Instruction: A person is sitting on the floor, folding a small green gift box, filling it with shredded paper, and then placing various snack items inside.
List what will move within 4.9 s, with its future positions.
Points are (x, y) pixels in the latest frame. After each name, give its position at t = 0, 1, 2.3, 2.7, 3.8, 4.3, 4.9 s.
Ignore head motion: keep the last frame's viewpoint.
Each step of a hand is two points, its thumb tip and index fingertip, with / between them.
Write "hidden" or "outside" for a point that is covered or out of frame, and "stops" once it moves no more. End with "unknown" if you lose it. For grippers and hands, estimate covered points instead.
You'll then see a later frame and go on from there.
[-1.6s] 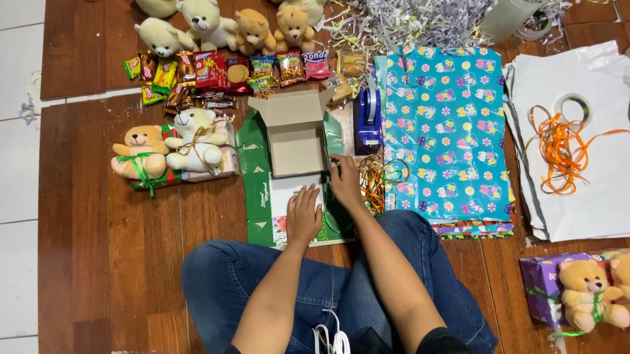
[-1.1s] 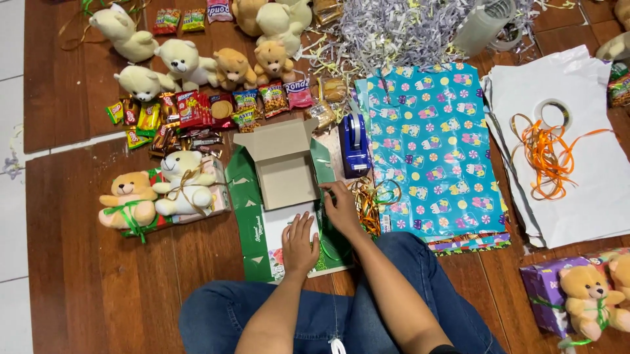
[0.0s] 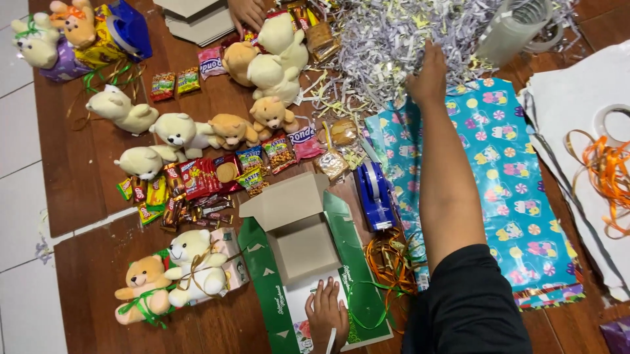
bunch of shredded paper: (408, 59) (423, 106) (467, 191) (464, 239) (386, 258) (403, 273) (356, 297)
left hand: (342, 303)/(336, 282) (344, 301)/(337, 280) (344, 301)/(336, 279) (344, 301)/(338, 280) (374, 256)/(376, 257) (391, 269)/(384, 254) (336, 292)/(336, 278)
right hand: (410, 73)/(429, 39) (442, 138)/(447, 127) (501, 172)/(496, 173) (473, 209)/(473, 204) (419, 254)/(424, 242) (412, 268)/(408, 227) (489, 219)/(500, 218)

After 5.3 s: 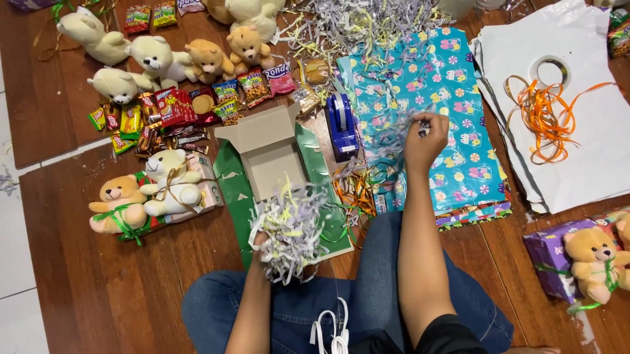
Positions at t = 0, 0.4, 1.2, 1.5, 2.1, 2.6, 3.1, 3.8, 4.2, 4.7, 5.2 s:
bunch of shredded paper: (291, 228) (297, 223) (318, 250) (323, 252) (321, 252) (317, 243) (313, 227) (299, 219) (288, 219) (266, 219) (273, 216)
left hand: (278, 229)/(279, 223) (289, 228)/(292, 219) (310, 236)/(318, 229) (308, 242)/(308, 237) (306, 242)/(304, 235) (297, 230)/(303, 221) (292, 227)/(288, 228) (297, 209)/(299, 208) (282, 215)/(280, 215) (272, 215)/(271, 215) (274, 214)/(275, 215)
right hand: (418, 123)/(416, 120) (388, 131)/(386, 125) (398, 34)/(393, 0) (399, 102)/(392, 85) (394, 37)/(392, 22) (365, 157)/(363, 153) (360, 171)/(358, 167) (296, 218)/(288, 208) (333, 194)/(326, 179) (362, 178)/(365, 177) (312, 194)/(315, 158)

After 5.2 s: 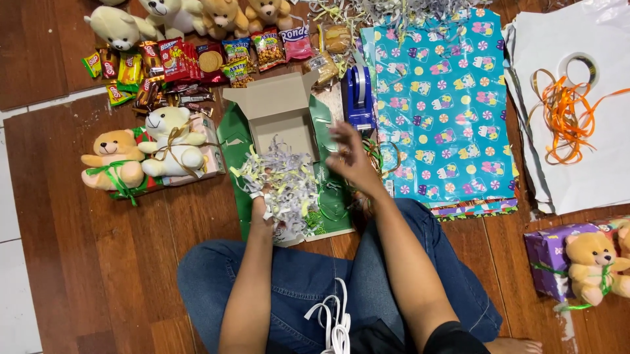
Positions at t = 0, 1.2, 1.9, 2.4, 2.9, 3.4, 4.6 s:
small cardboard gift box: (282, 131) (282, 131) (282, 131) (282, 131) (293, 139) (296, 160) (295, 162)
bunch of shredded paper: (281, 185) (274, 185) (282, 183) (306, 173) (342, 165) (297, 160) (296, 174)
left hand: (281, 183)/(282, 185) (279, 179)/(283, 181) (283, 184)/(286, 187) (289, 193)/(290, 183) (304, 190)/(303, 181) (297, 211)/(299, 201) (288, 191)/(281, 172)
right hand: (330, 165)/(336, 126) (333, 190)/(339, 186) (303, 174)/(305, 164) (323, 171)/(322, 164) (357, 159)/(361, 159) (296, 190)/(301, 169) (309, 176)/(294, 160)

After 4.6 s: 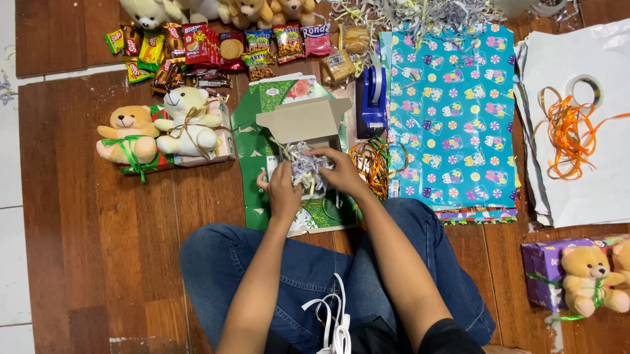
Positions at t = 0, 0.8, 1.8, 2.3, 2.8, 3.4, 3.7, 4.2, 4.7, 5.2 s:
bunch of shredded paper: (307, 167) (313, 166) (315, 157) (324, 158) (309, 164) stops
left hand: (295, 184)/(291, 164) (290, 181)/(293, 166) (310, 179)/(302, 158) (299, 184)/(301, 156) (298, 204)/(281, 176) (303, 184)/(305, 175) (311, 181)/(310, 176) (312, 188)/(309, 181) (311, 182)/(310, 176) (315, 194)/(314, 192)
right hand: (320, 169)/(308, 152) (334, 156)/(333, 151) (331, 159)/(333, 137) (342, 154)/(351, 156) (295, 187)/(302, 178) (314, 189)/(301, 167) (313, 183)/(305, 164) (311, 168)/(304, 162) (323, 164)/(311, 152) (321, 187)/(321, 188)

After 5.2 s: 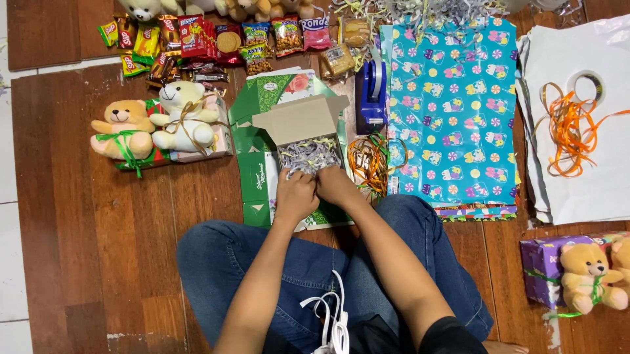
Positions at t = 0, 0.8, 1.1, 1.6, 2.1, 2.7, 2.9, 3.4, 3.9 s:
left hand: (313, 191)/(313, 189) (301, 173)/(305, 165) (291, 175)/(277, 159) (285, 168)/(279, 163) (296, 173)/(289, 156) (306, 182)/(298, 159) (307, 180)/(300, 160) (288, 177)/(281, 163) (287, 176)/(282, 165)
right hand: (320, 184)/(319, 184) (327, 165)/(317, 154) (311, 175)/(301, 164) (304, 171)/(297, 161) (306, 172)/(299, 163) (311, 166)/(317, 147) (310, 165)/(320, 149) (318, 176)/(314, 177) (320, 185)/(317, 188)

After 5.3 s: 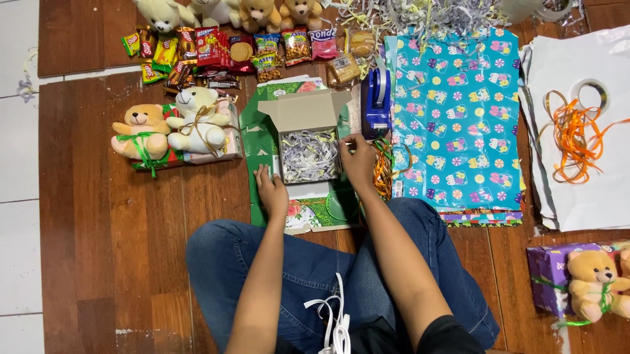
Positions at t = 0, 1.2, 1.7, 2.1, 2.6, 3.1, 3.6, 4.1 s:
pink Ronde snack packet: (324, 43) (324, 43) (322, 42) (322, 41) (326, 36) (300, 142) (295, 147) (296, 150)
left hand: (276, 175)/(269, 164) (284, 192)/(272, 168) (286, 196)/(274, 169) (287, 196)/(274, 168) (285, 192)/(272, 168) stops
right hand: (341, 142)/(344, 142) (328, 59)/(330, 51) (320, 45)/(342, 23) (326, 44)/(333, 29) (325, 46)/(337, 38) (304, 150)/(312, 141) (297, 152)/(307, 140) (270, 102)/(275, 95)

